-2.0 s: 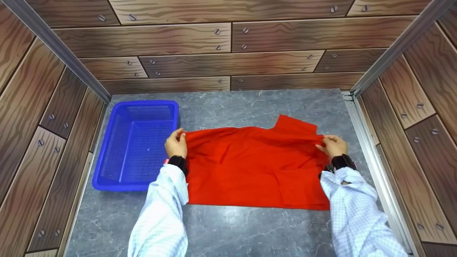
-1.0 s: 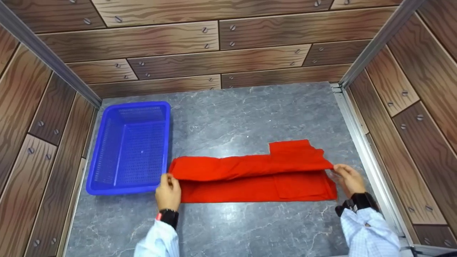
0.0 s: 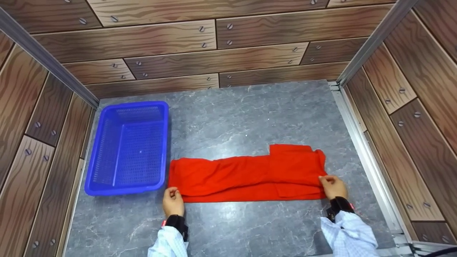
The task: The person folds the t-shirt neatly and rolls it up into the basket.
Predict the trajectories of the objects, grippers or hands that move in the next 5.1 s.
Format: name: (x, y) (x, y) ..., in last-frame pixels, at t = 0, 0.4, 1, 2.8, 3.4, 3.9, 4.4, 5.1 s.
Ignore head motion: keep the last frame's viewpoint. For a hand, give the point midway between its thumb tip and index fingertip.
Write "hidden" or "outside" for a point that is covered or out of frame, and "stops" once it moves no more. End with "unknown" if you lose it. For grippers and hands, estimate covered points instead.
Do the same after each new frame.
right hand: (324, 180) (326, 180) (324, 179) (309, 180) (279, 191) (274, 196) (324, 183) unknown

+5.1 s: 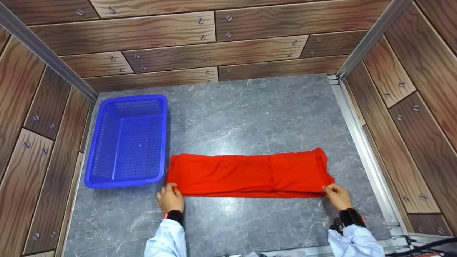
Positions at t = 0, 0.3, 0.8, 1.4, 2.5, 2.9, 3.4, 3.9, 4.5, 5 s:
red t-shirt: (249, 176) (250, 176) (250, 177) (248, 169) (245, 158) (243, 155) (241, 150) (240, 147) (249, 147) (249, 148)
left hand: (184, 190) (184, 189) (205, 169) unknown

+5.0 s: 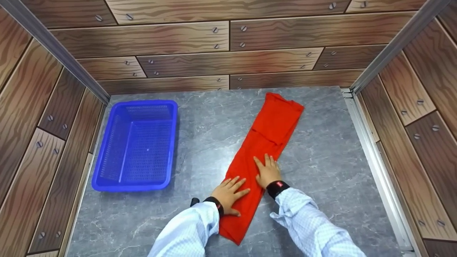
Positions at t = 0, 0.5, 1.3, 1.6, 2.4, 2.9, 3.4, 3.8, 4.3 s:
left hand: (251, 204) (261, 204) (267, 209) (268, 211) (270, 210) (266, 210) (262, 204) (241, 186) (243, 204)
right hand: (262, 168) (259, 167) (259, 162) (250, 163) (245, 169) (251, 169) (262, 183) (273, 176) (273, 202)

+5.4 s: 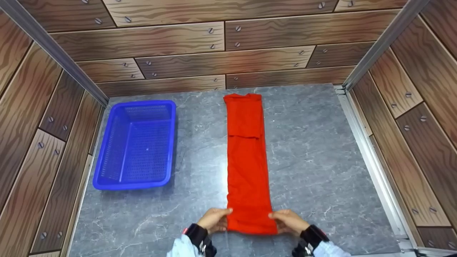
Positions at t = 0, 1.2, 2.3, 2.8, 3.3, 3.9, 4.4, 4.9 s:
red t-shirt: (247, 163) (246, 144) (245, 144) (246, 149) (247, 163) (247, 171) (247, 171) (246, 160)
left hand: (237, 213) (236, 168) (236, 176) (238, 190) (240, 210) (238, 213) (238, 208) (239, 189)
right hand: (275, 218) (270, 167) (271, 170) (273, 186) (276, 203) (278, 208) (277, 203) (275, 188)

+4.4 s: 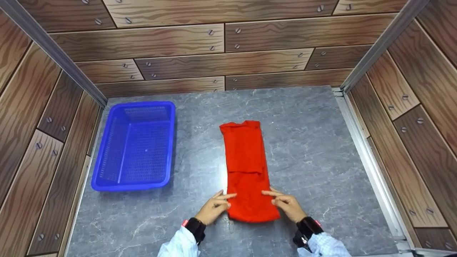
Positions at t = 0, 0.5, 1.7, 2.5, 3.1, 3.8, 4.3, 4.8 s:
red t-shirt: (246, 172) (245, 161) (245, 157) (243, 157) (246, 174) (247, 174) (247, 177) (246, 179)
left hand: (237, 209) (238, 190) (235, 167) (237, 171) (238, 188) (252, 191) (236, 195) (236, 194)
right hand: (276, 205) (274, 189) (270, 169) (271, 165) (275, 182) (257, 187) (277, 187) (275, 191)

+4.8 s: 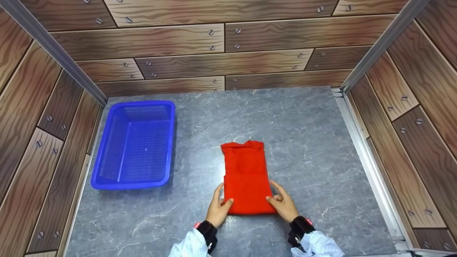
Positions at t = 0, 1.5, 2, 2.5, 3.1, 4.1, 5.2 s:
red t-shirt: (246, 178) (245, 176) (245, 168) (244, 166) (245, 165) (243, 168) (243, 171)
left hand: (235, 193) (233, 186) (235, 169) (232, 179) (227, 180) (231, 181) (231, 183)
right hand: (274, 191) (266, 187) (266, 173) (270, 177) (274, 179) (268, 183) (266, 187)

